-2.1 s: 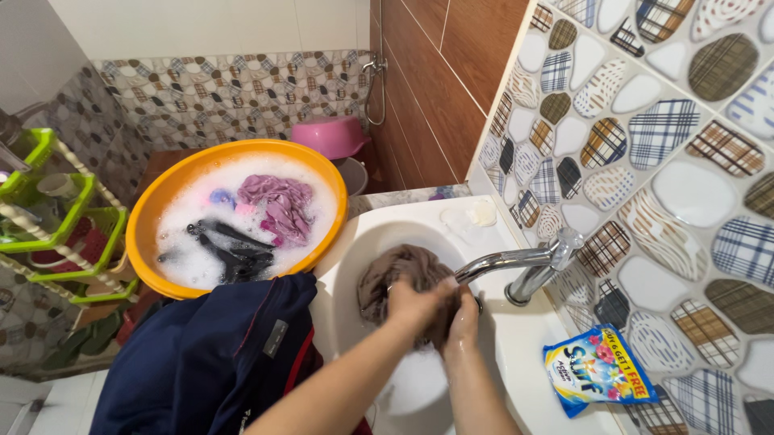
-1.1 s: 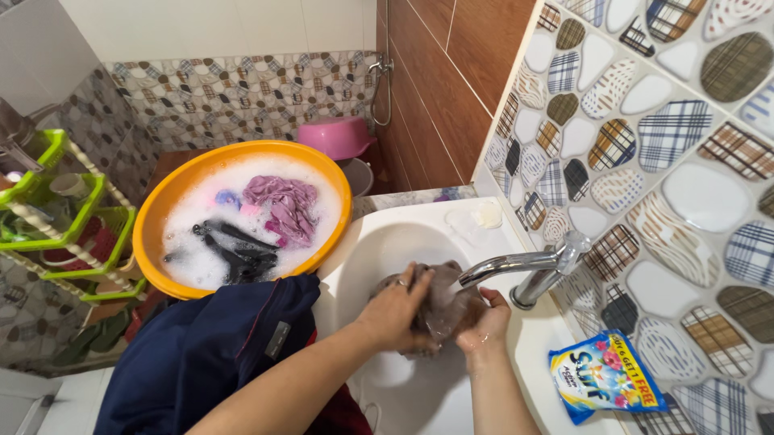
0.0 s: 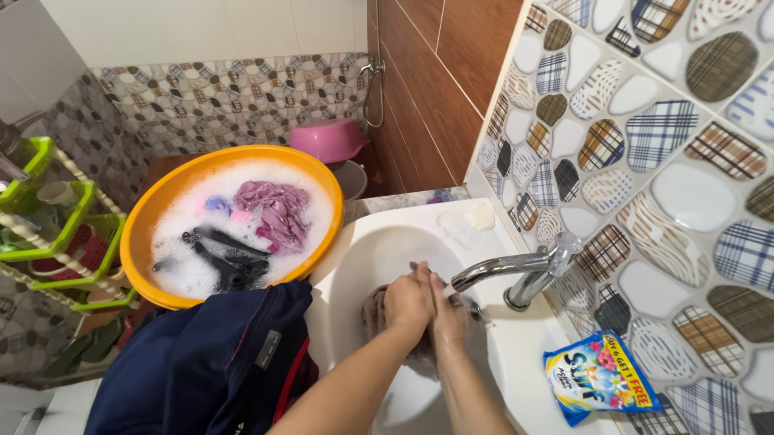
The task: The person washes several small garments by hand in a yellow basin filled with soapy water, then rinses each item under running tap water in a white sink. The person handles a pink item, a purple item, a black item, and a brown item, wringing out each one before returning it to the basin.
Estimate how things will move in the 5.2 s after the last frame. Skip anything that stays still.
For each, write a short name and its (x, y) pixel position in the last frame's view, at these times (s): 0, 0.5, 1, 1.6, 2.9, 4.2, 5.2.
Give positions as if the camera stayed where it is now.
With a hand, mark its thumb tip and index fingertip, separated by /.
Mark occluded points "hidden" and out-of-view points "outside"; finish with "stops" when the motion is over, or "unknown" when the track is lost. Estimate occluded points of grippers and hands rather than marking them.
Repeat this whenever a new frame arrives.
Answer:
brown ribbed garment: (409, 321) (420, 318) (427, 306) (413, 330) (415, 284) (416, 302) (407, 287)
left hand: (425, 265)/(429, 287) (438, 305)/(438, 281) (411, 344)/(407, 303) (429, 262)/(431, 281) (435, 265)/(409, 285) (422, 275)/(418, 291) (436, 276)/(405, 278)
right hand: (439, 275)/(430, 284) (469, 280)/(456, 273) (468, 277)/(453, 275) (441, 276)/(437, 279) (441, 310)/(442, 279) (431, 288)/(426, 280) (463, 282)/(440, 285)

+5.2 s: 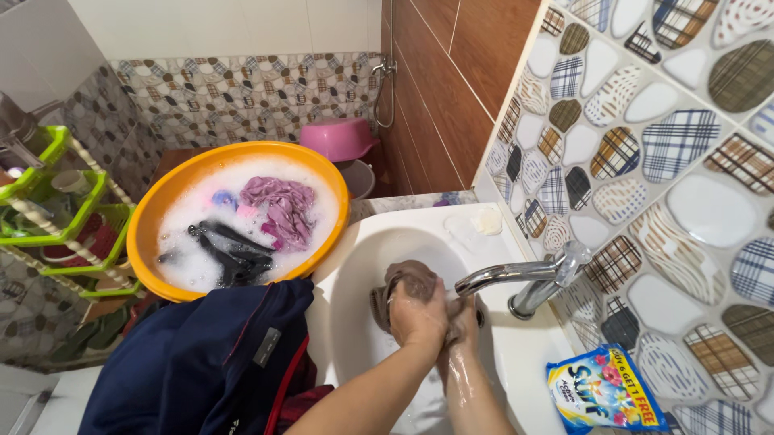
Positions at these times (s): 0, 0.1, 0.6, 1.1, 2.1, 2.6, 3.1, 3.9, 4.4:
brown ribbed garment: (411, 290) (412, 288) (428, 310) (426, 335) (421, 353) (422, 370) (411, 365) (409, 368) (419, 370)
left hand: (442, 279)/(410, 281) (448, 288)/(423, 282) (450, 306)/(432, 284) (440, 284)/(421, 315) (440, 264)/(412, 294) (453, 289)/(434, 277) (440, 301)/(430, 292) (457, 293)/(435, 287) (456, 298)/(443, 290)
right hand: (468, 286)/(444, 289) (467, 287)/(445, 287) (437, 292)/(415, 306) (465, 282)/(439, 282) (474, 292)/(440, 283) (460, 287)/(420, 282) (447, 304)/(420, 303) (457, 284)/(429, 287) (453, 289)/(430, 289)

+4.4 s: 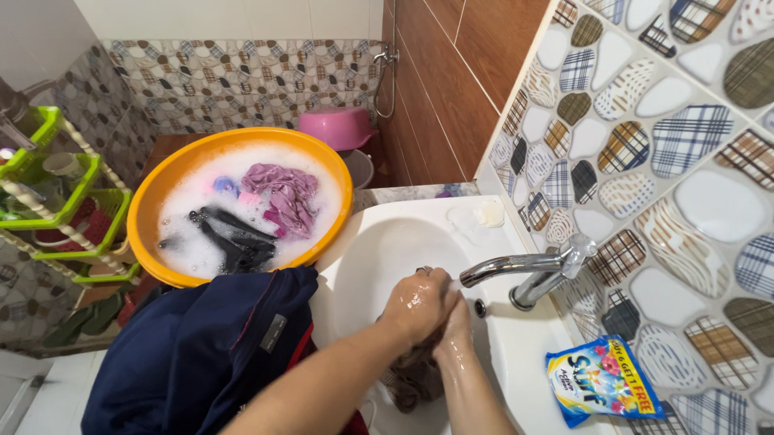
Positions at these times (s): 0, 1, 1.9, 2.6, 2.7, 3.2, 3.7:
brown ribbed garment: (416, 362) (418, 372) (417, 334) (421, 268) (405, 276) (402, 288) (404, 300)
left hand: (456, 292)/(443, 284) (448, 274)/(446, 288) (432, 290)/(433, 298) (382, 216)/(413, 218) (410, 233)/(424, 245) (453, 275)/(418, 309) (417, 273)/(404, 280)
right hand: (453, 283)/(430, 282) (454, 290)/(441, 293) (454, 271)/(456, 273) (451, 283)/(426, 276) (459, 281)/(428, 273) (457, 273)/(436, 277) (451, 285)/(431, 281)

